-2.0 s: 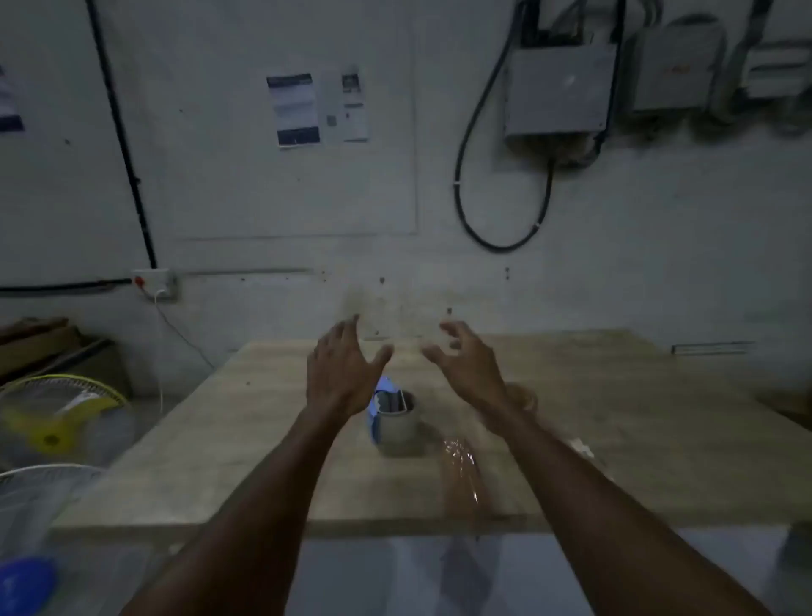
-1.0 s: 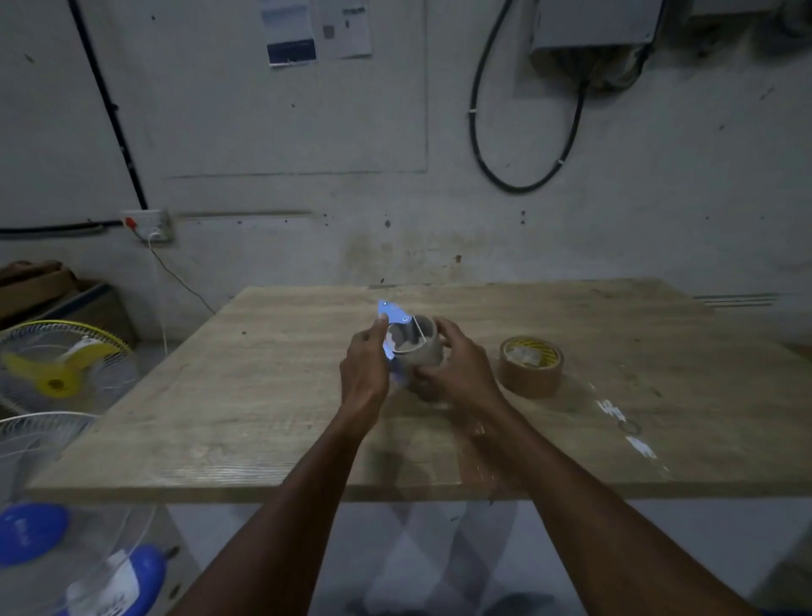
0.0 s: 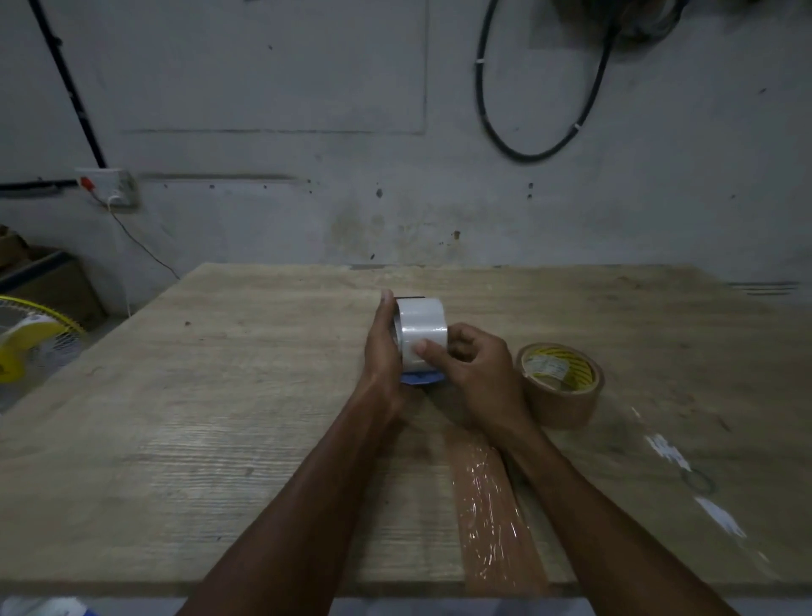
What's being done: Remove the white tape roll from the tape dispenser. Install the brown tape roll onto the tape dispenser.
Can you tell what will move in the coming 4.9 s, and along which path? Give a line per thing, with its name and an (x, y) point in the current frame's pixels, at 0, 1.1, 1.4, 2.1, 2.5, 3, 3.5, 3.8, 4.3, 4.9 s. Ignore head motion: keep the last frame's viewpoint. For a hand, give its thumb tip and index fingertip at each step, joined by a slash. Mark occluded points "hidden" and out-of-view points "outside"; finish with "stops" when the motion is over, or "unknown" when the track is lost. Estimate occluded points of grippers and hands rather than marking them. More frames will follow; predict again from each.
blue tape dispenser: (414, 358) (416, 360) (410, 345) (398, 335) (400, 334) (414, 330) (429, 327) (443, 324) stops
white tape roll: (422, 334) (423, 323) (435, 320) (467, 298) (465, 295) (476, 288) (534, 247) (665, 248) (694, 317) (686, 345)
left hand: (394, 295)/(432, 317) (396, 300)/(432, 313) (391, 302)/(433, 313) (386, 289)/(412, 310) (385, 291)/(412, 312) (387, 299)/(423, 311) (408, 293)/(447, 310) (421, 295)/(463, 307) (442, 295)/(467, 311) (434, 296)/(463, 315)
right hand: (420, 348)/(424, 335) (412, 337)/(437, 281) (425, 329)/(444, 284) (477, 292)/(494, 266) (485, 293)/(461, 289) (478, 296)/(493, 283) (526, 262)/(557, 248) (645, 253)/(698, 249) (662, 322)/(743, 299) (655, 340)/(736, 310)

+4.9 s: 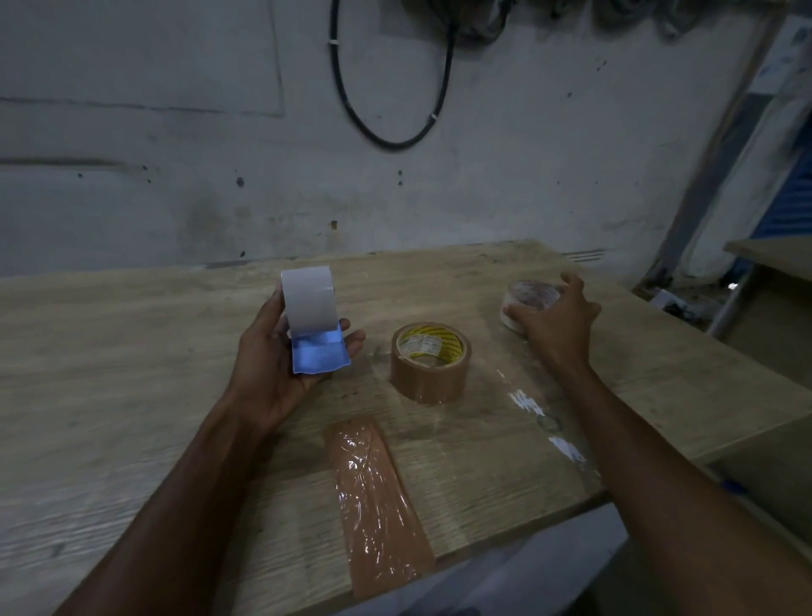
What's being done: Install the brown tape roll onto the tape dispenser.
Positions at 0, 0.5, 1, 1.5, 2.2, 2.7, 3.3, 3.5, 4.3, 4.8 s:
blue tape dispenser: (313, 320) (312, 322) (308, 330) (303, 325) (273, 325) (284, 334) (284, 338) (285, 340) (281, 342) (279, 344)
brown tape roll: (430, 362) (430, 362) (424, 367) (407, 336) (346, 284) (322, 301) (307, 313) (297, 316) (288, 317) (282, 325)
left hand: (294, 288)/(333, 306) (288, 292)/(329, 302) (281, 299)/(324, 304) (277, 294)/(317, 305) (246, 287)/(285, 293) (257, 300)/(283, 303) (272, 297)/(302, 301) (278, 293)/(296, 302) (261, 296)/(299, 301) (252, 294)/(308, 304)
right hand: (509, 307)/(564, 274) (504, 281)/(559, 255) (381, 388)/(422, 310) (378, 345)/(429, 280) (344, 280)/(362, 263) (328, 296)/(331, 277) (318, 309)/(311, 297) (303, 319)/(303, 300) (302, 358)/(312, 277) (317, 324)/(311, 329)

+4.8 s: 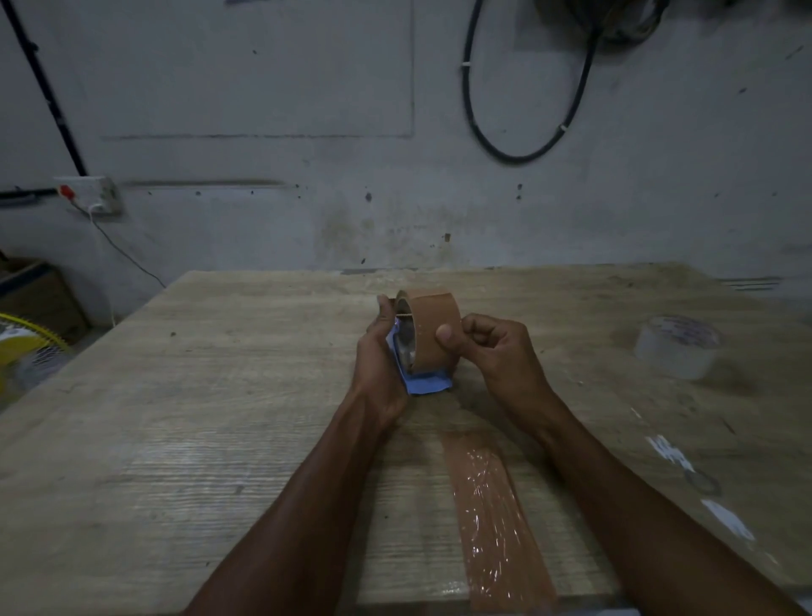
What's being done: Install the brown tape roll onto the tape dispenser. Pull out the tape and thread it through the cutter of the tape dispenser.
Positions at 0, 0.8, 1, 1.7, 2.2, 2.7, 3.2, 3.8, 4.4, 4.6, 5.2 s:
blue tape dispenser: (406, 348) (404, 344) (410, 340) (423, 336) stops
brown tape roll: (429, 333) (434, 339) (438, 332) (447, 343) (449, 341) (456, 345) (452, 343) (450, 350) stops
left hand: (389, 301)/(434, 313) (415, 291)/(421, 309) (442, 320)/(423, 301) (452, 324)/(437, 303) (449, 330)/(436, 297) (458, 336)/(438, 300) (453, 312)/(421, 294) (449, 334)/(430, 300) stops
right hand: (447, 334)/(440, 338) (449, 330)/(432, 338) (454, 324)/(445, 336) (467, 309)/(471, 295) (459, 296)/(455, 281) (465, 303)/(462, 299) (457, 297)/(461, 295) (456, 288)/(452, 291) (465, 300)/(445, 310) (452, 302)/(446, 303) (449, 304)/(446, 303)

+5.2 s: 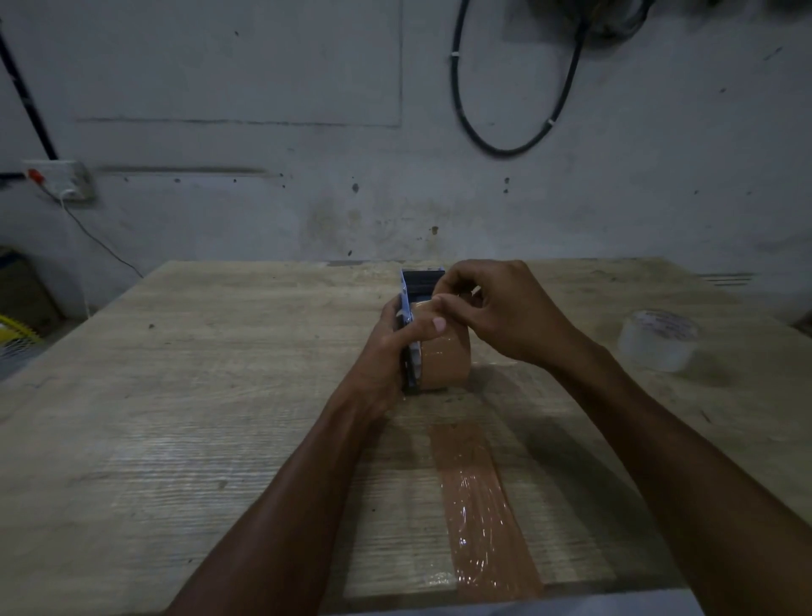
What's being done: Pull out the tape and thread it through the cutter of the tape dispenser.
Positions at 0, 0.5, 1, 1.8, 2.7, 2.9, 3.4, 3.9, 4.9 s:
brown tape roll: (443, 345) (455, 351) (446, 369) (449, 368) (450, 370) (447, 370) (445, 372) (450, 375) (453, 377)
left hand: (444, 328)/(422, 297) (469, 353)/(422, 292) (449, 316)/(439, 303) (442, 314)/(428, 297) (445, 321)/(424, 295) (443, 323)/(424, 296) (445, 319)/(434, 306) (444, 324)/(432, 305) (455, 331)/(432, 294)
right hand: (438, 298)/(434, 296) (452, 274)/(452, 274) (440, 289)/(450, 274) (430, 285)/(440, 305) (461, 294)/(463, 303) (464, 298)/(465, 305) (458, 278)/(456, 282) (451, 274)/(447, 274) (481, 252)/(468, 261)

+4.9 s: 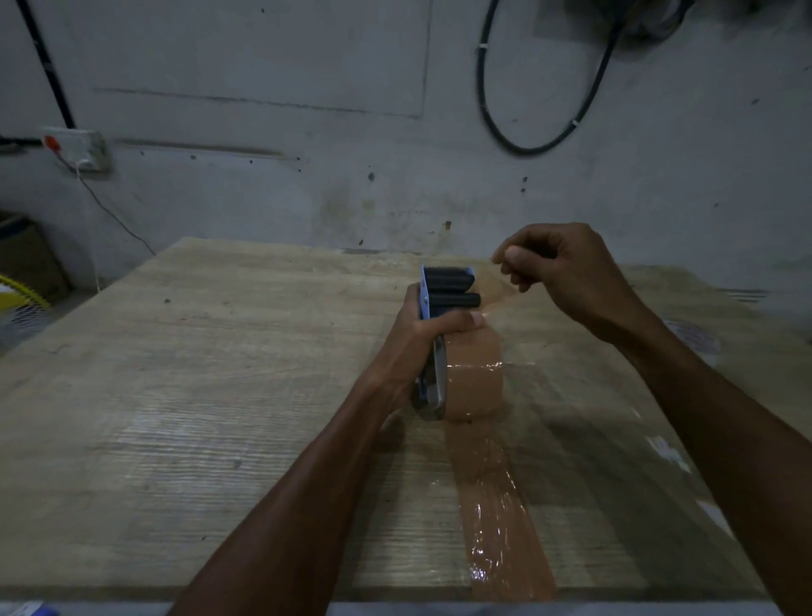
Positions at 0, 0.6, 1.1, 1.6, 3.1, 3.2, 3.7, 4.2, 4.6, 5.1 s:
blue tape dispenser: (438, 333) (441, 333) (445, 336) (447, 337) (452, 335) (454, 336) (459, 328) (453, 319) stops
brown tape roll: (473, 372) (480, 374) (481, 379) (485, 383) (505, 372) (505, 373) (494, 375) (497, 367) (486, 369) (489, 362)
left hand: (480, 326)/(456, 287) (485, 314)/(459, 287) (486, 326)/(457, 289) (488, 329)/(459, 288) (507, 332)/(464, 285) (513, 341)/(465, 288) (501, 362)/(467, 296) (528, 343)/(452, 290) (513, 361)/(453, 301) (518, 349)/(459, 293)
right hand: (511, 248)/(497, 256) (482, 283)/(482, 281) (484, 274)/(481, 279) (484, 262)/(481, 270) (480, 261)/(474, 264) (482, 261)/(474, 264) (503, 255)/(483, 260) (479, 258)/(470, 257) (484, 254)/(473, 256) (476, 251)/(467, 253)

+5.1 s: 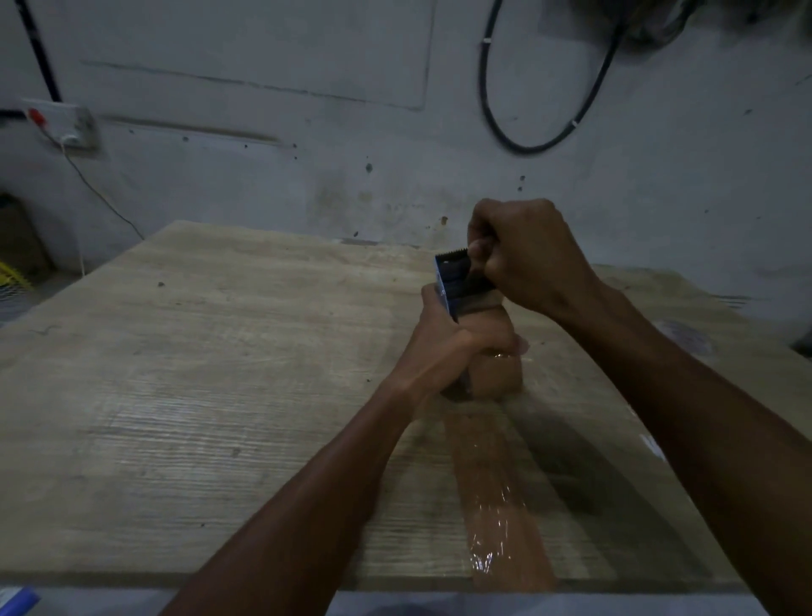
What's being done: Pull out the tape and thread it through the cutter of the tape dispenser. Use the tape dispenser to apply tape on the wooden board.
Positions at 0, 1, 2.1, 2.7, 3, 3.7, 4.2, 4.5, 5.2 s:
blue tape dispenser: (459, 307) (457, 292) (461, 294) (462, 304) (462, 303) (451, 311) (448, 307) (445, 313) (476, 346)
brown tape roll: (491, 356) (472, 362) (473, 360) (482, 366) (482, 365) (482, 358) (483, 355) (479, 351) (495, 397)
left hand: (521, 344)/(463, 286) (514, 332)/(447, 270) (506, 343)/(462, 265) (522, 342)/(473, 288) (525, 351)/(468, 291) (515, 331)/(464, 285) (510, 310)/(466, 280) (461, 318)/(469, 306) (520, 315)/(474, 344)
right hand: (483, 244)/(473, 246) (481, 243)/(474, 244) (484, 215)/(470, 225) (499, 219)/(483, 227) (497, 213)/(481, 224) (488, 247)/(483, 242) (502, 413)/(508, 386) (488, 357)/(503, 321) (466, 366)/(468, 345)

